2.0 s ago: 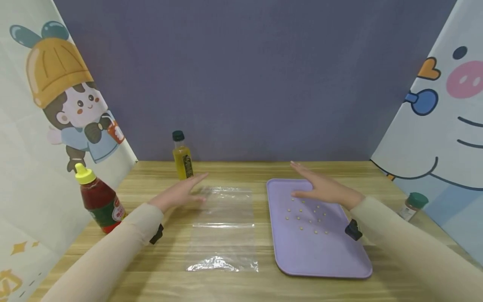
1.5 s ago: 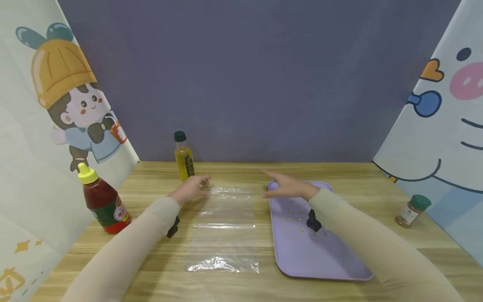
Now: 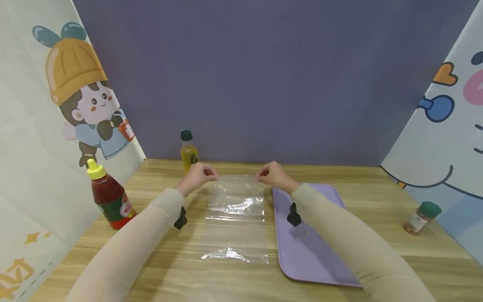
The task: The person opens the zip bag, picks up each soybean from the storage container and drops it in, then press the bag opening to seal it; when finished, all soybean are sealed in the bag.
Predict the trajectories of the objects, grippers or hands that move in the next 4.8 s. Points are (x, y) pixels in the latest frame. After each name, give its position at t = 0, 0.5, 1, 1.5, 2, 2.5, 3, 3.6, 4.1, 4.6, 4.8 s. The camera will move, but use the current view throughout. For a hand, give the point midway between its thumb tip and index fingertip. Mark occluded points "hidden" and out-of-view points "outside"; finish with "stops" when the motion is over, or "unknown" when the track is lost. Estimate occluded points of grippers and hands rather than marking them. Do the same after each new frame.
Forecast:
clear plastic zip bag: (235, 219) (237, 219) (237, 226) (237, 226) (237, 226) (237, 227) (236, 230) (244, 231) (245, 235) stops
left hand: (217, 179) (216, 181) (217, 192) (218, 192) (221, 191) (238, 193) (243, 194) (250, 206) (255, 219) (259, 228) (258, 221)
right hand: (259, 181) (263, 183) (260, 196) (245, 193) (247, 192) (244, 190) (245, 193) (247, 189) (246, 185) stops

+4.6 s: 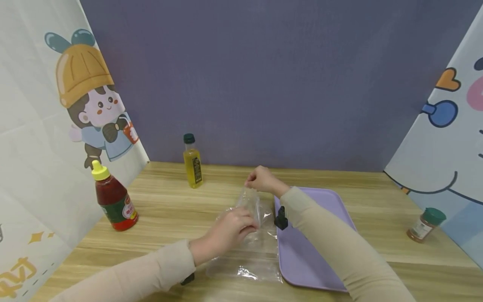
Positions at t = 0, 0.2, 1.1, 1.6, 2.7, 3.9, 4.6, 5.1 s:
soybean: hidden hidden hidden hidden hidden (272, 187) (256, 189) hidden
left hand: (259, 231) (259, 224) (249, 212) (234, 202) stops
right hand: (248, 187) (248, 186) (269, 205) (266, 201) (303, 194) (275, 188) (258, 191) (287, 189)

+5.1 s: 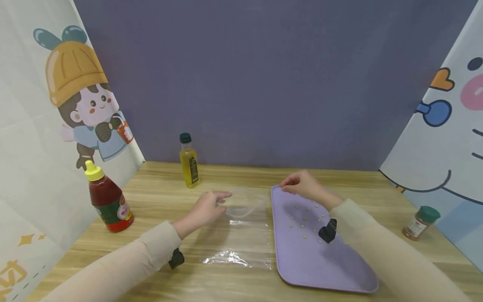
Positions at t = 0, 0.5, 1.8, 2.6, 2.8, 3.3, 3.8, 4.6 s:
soybean: hidden hidden (305, 191) (267, 183) (257, 184) (256, 186) hidden hidden
right hand: (285, 189) (314, 196) (306, 192) (269, 183) (260, 185) (260, 187) (280, 191) (301, 208)

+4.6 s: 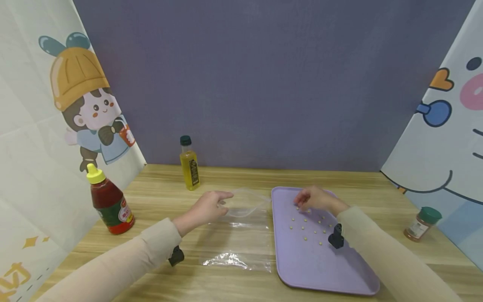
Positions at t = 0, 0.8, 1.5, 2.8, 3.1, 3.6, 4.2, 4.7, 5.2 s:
soybean: hidden (295, 203) (268, 190) hidden hidden hidden hidden hidden hidden
soybean: (293, 220) (293, 220) (293, 220) (293, 220) (293, 220) (291, 218) (289, 216) (278, 198) (258, 194)
right hand: (301, 209) (298, 205) (271, 191) (282, 196) (290, 207) (296, 221) (293, 218) (281, 198) (261, 194)

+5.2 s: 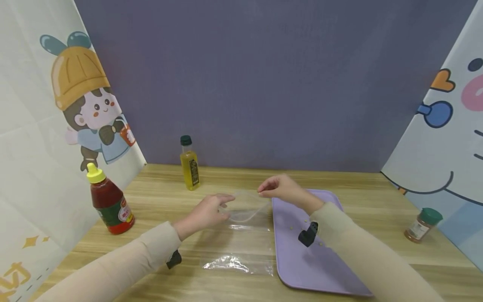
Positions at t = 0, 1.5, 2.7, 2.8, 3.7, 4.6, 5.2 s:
soybean: hidden (317, 208) (315, 201) (311, 196) (255, 194) hidden hidden
right hand: (261, 195) (317, 200) (318, 203) (315, 199) (258, 194) (296, 198) (311, 208)

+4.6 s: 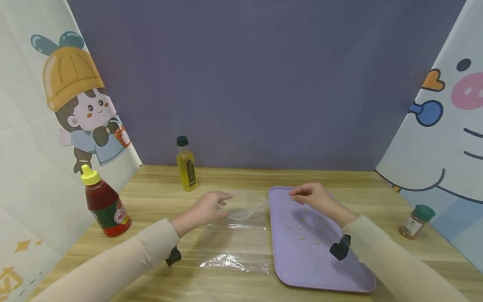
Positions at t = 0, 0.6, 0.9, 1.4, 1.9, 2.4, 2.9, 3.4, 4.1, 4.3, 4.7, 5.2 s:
soybean: (305, 211) (305, 211) (305, 210) (305, 209) (291, 191) (260, 189) (255, 191) hidden hidden hidden hidden hidden
soybean: (288, 226) (288, 226) (288, 226) (288, 226) (288, 226) (288, 226) (288, 226) (288, 226) (288, 226) (287, 226) (287, 225) (275, 202)
right hand: (293, 197) (308, 206) (308, 213) (308, 209) (294, 191) (263, 190) (258, 192) (276, 197) (290, 223) (291, 229) (290, 229) (279, 205)

